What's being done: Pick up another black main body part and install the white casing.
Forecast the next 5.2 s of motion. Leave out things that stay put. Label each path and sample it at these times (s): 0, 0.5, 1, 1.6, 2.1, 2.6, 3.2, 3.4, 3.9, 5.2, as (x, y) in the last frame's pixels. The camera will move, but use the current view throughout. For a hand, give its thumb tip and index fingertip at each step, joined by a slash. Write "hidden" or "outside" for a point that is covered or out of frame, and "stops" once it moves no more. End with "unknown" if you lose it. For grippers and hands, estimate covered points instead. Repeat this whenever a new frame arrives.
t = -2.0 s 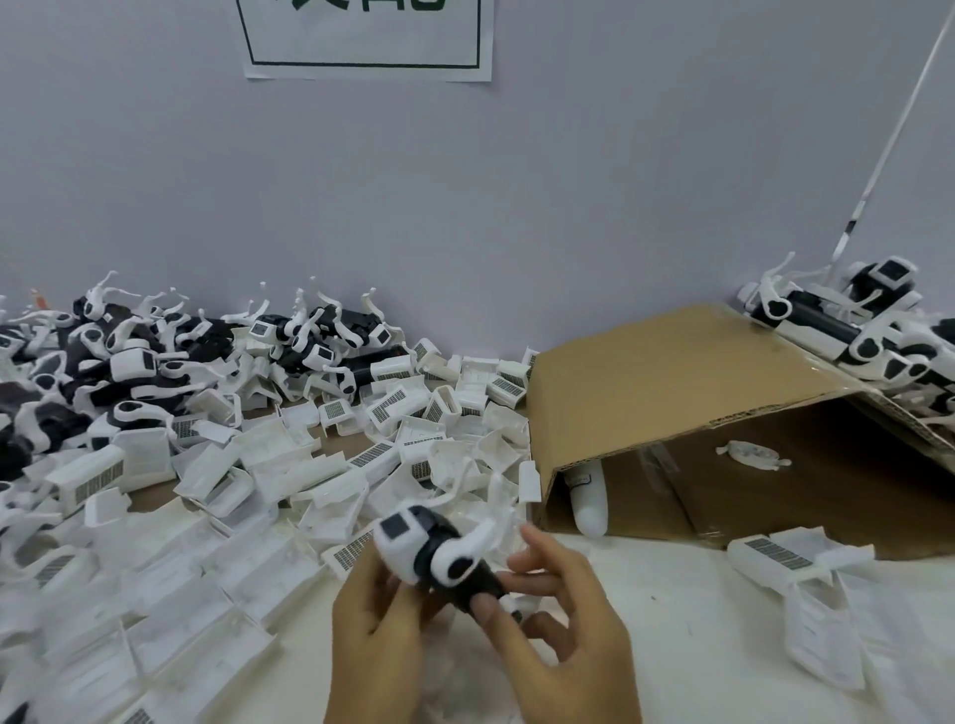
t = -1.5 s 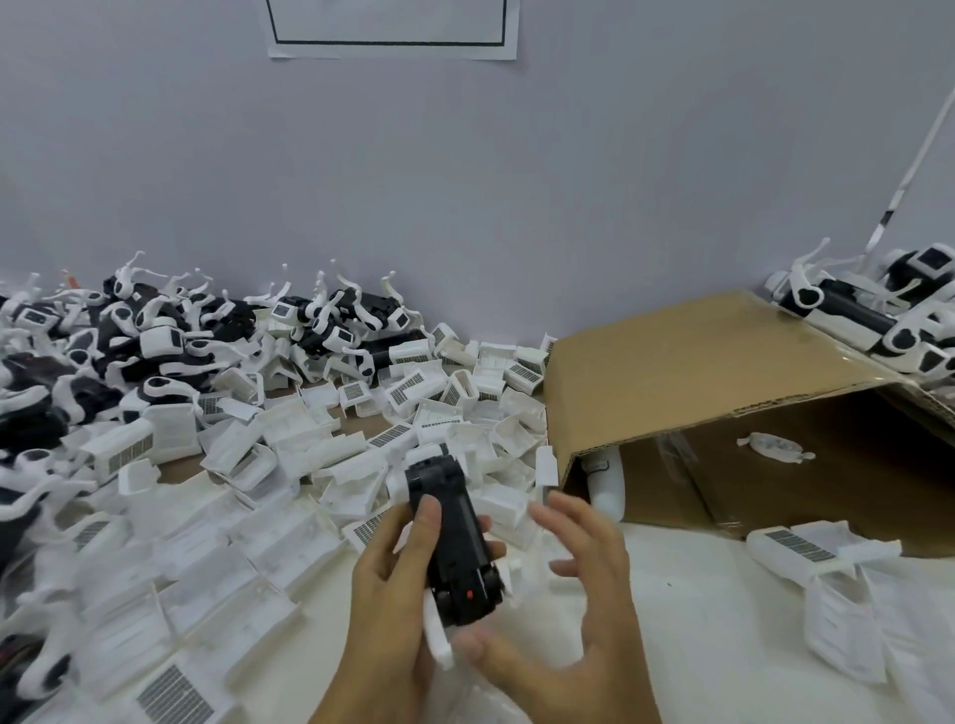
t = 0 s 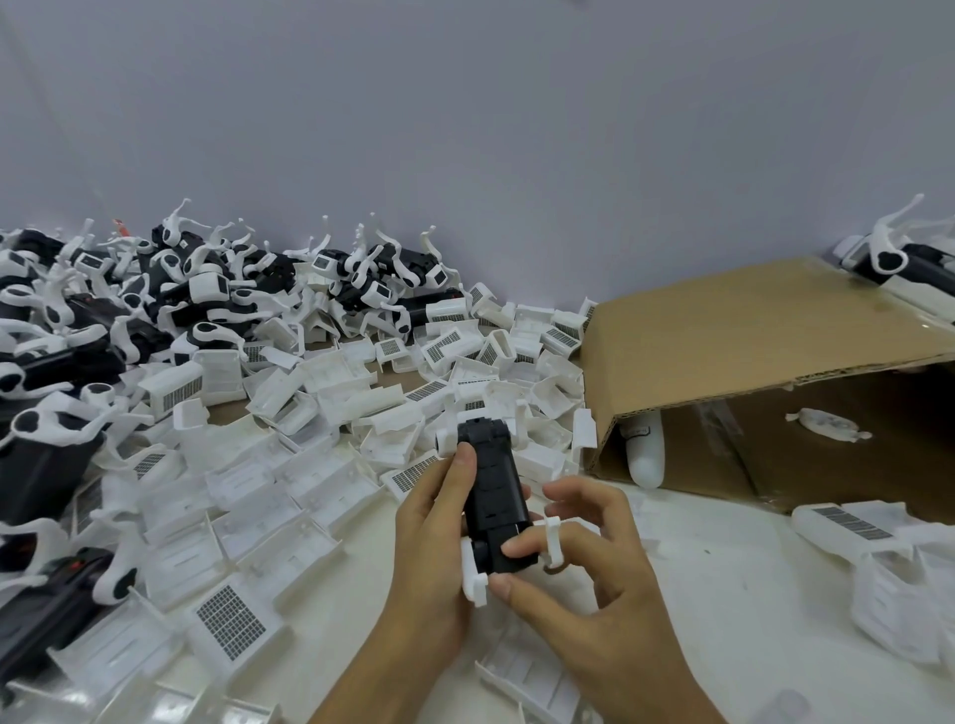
black robot dog body with white legs: (492, 497) (502, 467) (464, 447) (501, 466) (456, 454) (461, 446) (522, 471) (518, 469) (525, 477) (550, 503)
white casing with grid print: hidden hidden (612, 515) (570, 548) (518, 565) (557, 496) (558, 476) (561, 477) (547, 496) (551, 504)
left hand: (473, 448)/(499, 463) (470, 475)/(508, 452) (468, 467)/(464, 434) (509, 474)/(453, 410) (464, 455)/(421, 416) (468, 462)/(446, 437) (517, 486)/(503, 445) (509, 482)/(502, 449) (554, 500)/(518, 460) (531, 479)/(544, 474)
right hand: (486, 596)/(501, 556) (501, 544)/(539, 486) (593, 542)/(574, 468) (600, 522)/(570, 504) (497, 596)/(499, 487) (583, 509)/(583, 477) (558, 519)/(573, 455) (556, 521)/(581, 454) (535, 529)/(557, 487) (555, 546)/(559, 495)

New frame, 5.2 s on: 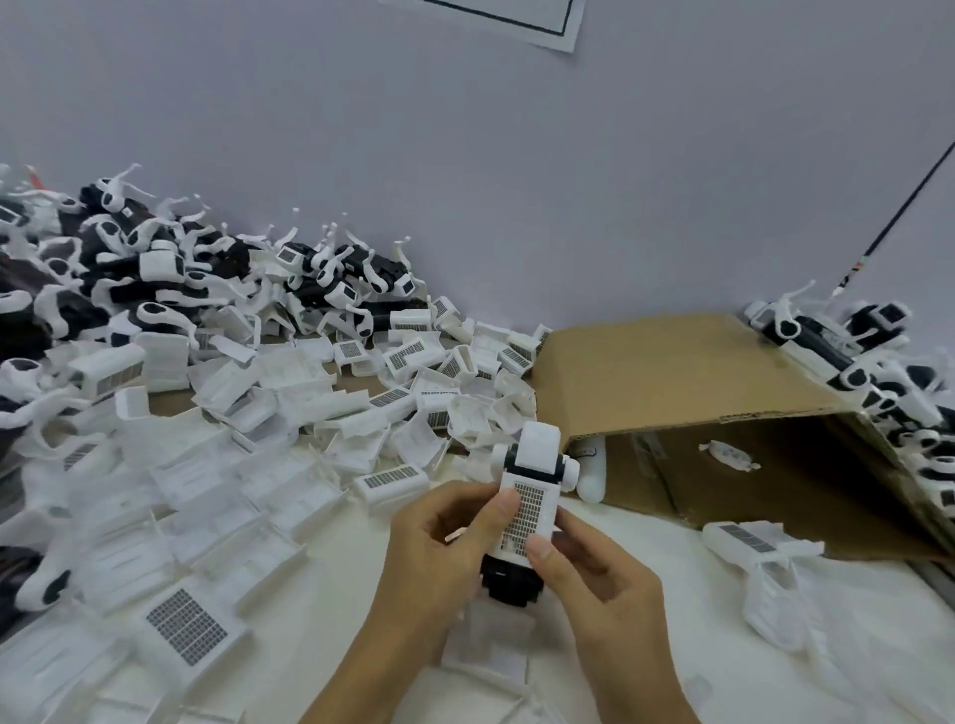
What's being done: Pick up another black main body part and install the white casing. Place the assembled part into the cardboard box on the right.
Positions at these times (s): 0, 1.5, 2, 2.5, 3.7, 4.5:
black robot dog body with white legs: (373, 272) (373, 272) hidden hidden (522, 500) (498, 513)
left hand: (508, 493)/(518, 489) (397, 472)/(406, 471) unknown
right hand: (528, 555)/(532, 508) (437, 385)/(432, 385) unknown

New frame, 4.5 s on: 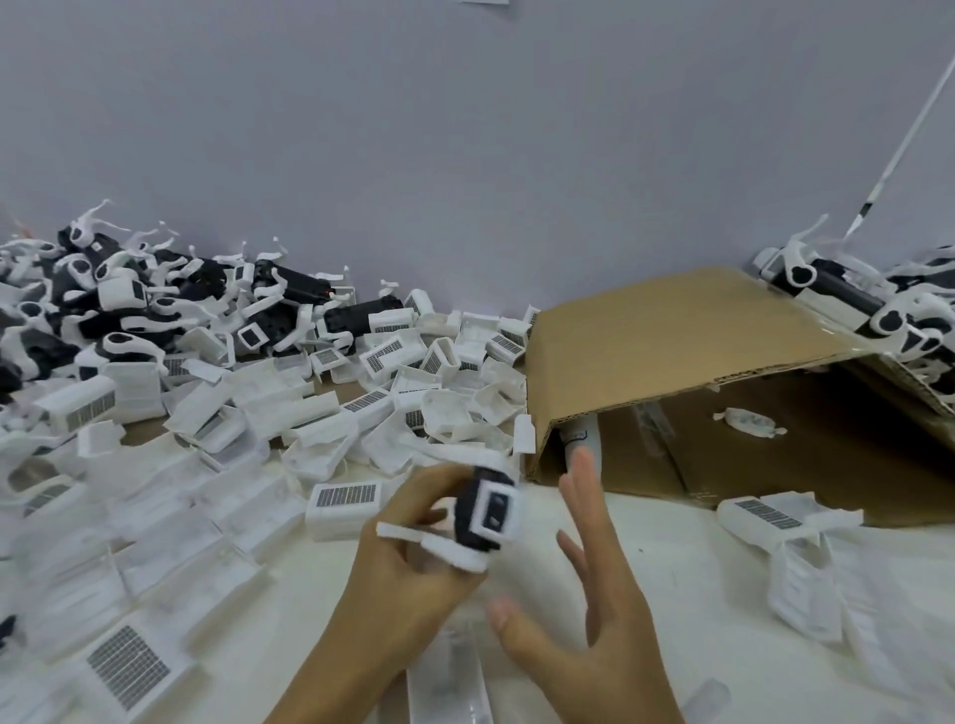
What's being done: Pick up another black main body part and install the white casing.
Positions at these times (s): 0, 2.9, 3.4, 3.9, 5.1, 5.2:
black robot dog body with white legs: (466, 511) (470, 519) (429, 485) (418, 471) (509, 508) (518, 511)
white casing with grid print: (448, 679) (448, 679) (448, 679) (446, 663) (532, 517) (534, 523)
right hand: (478, 631)/(559, 456) (457, 616)/(470, 590) (514, 567)/(518, 516) (424, 708)/(415, 629) (521, 558)/(552, 474) (511, 559)/(548, 483)

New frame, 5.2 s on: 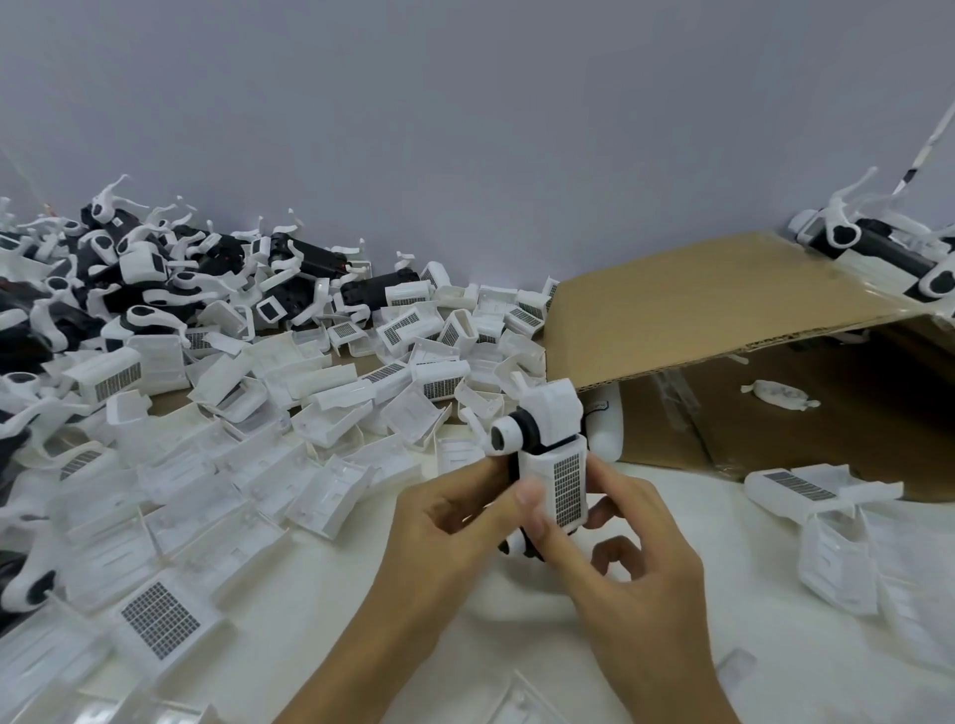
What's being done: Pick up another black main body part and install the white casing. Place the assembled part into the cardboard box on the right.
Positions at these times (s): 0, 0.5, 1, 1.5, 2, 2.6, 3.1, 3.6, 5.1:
black robot dog body with white legs: (540, 472) (550, 493) (529, 481) outside hidden hidden hidden hidden hidden
white casing with grid print: (557, 485) (552, 504) (531, 487) outside hidden hidden hidden hidden hidden
black robot dog body with white legs: (379, 290) (379, 290) (379, 290) (379, 290) (379, 290) (379, 290) (389, 278) (455, 295) (566, 518)
left hand: (536, 483)/(547, 444) (539, 487)/(555, 451) (527, 455)/(537, 463) (500, 460)/(535, 478) (496, 448)/(524, 474) (448, 447)/(445, 437) unknown
right hand: (532, 523)/(570, 449) (571, 501)/(540, 480) (518, 535)/(537, 465) outside (718, 401)/(700, 406) (412, 355)/(403, 351) (357, 305)/(351, 303) (498, 285)/(503, 261) (539, 589)/(600, 460)

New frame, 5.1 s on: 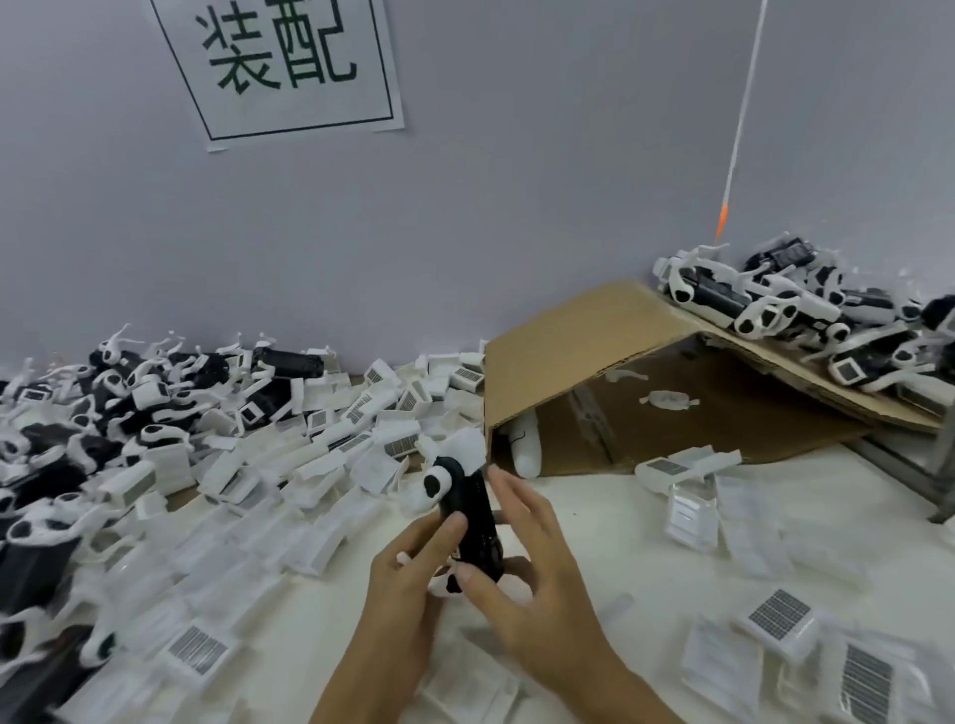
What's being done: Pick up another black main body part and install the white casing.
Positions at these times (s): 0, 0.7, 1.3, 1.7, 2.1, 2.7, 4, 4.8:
black robot dog body with white legs: (469, 515) (442, 517) (472, 547) (468, 554) (472, 519) (441, 518) (438, 516) (370, 499)
white casing with grid print: (472, 684) (472, 684) (472, 684) (472, 684) (472, 684) (472, 684) (472, 684) (482, 590)
left hand: (469, 519)/(476, 505) (452, 519)/(467, 502) (471, 554)/(468, 504) (476, 562)/(445, 477) (487, 535)/(450, 499) (424, 507)/(482, 505) (424, 503)/(483, 504) (379, 508)/(351, 504)
right hand: (456, 567)/(482, 471) (434, 593)/(456, 540) (444, 585)/(489, 491) (467, 539)/(511, 498) (565, 477)/(513, 490) (438, 603)/(436, 563) (444, 593)/(451, 574) (466, 618)/(472, 592)

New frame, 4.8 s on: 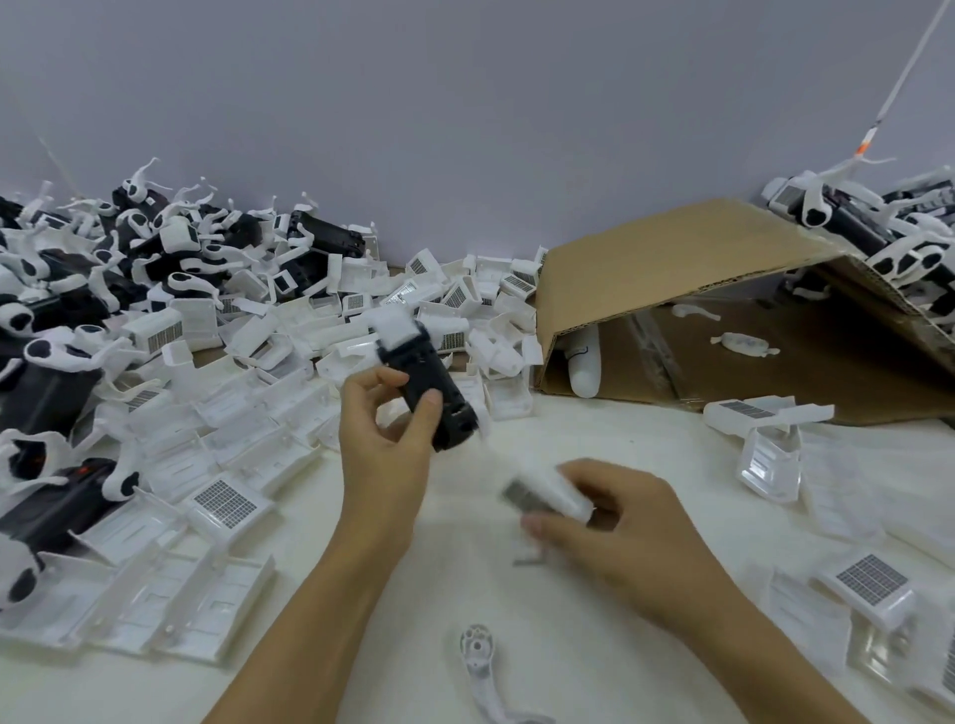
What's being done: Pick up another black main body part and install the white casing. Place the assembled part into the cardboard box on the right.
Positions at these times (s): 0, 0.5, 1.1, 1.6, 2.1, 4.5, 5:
black robot dog body with white legs: (425, 382) (550, 427) (553, 436) (551, 439) (561, 432) hidden hidden
white casing with grid print: (546, 497) (575, 422) (560, 447) (552, 449) (560, 438) hidden hidden
black robot dog body with white legs: (330, 237) (330, 237) (330, 237) (330, 237) (330, 237) (335, 226) (477, 348)
left hand: (430, 396)/(403, 384) (531, 429)/(533, 407) (568, 439)/(540, 414) (556, 436)/(535, 416) (550, 428)/(551, 412) (325, 230)/(335, 240) (438, 418)/(454, 414)
right hand: (522, 522)/(531, 498) (598, 421)/(589, 406) (555, 442)/(540, 416) (573, 446)/(533, 437) (574, 429)/(553, 413) (426, 407)/(420, 420) (535, 332)/(487, 348)

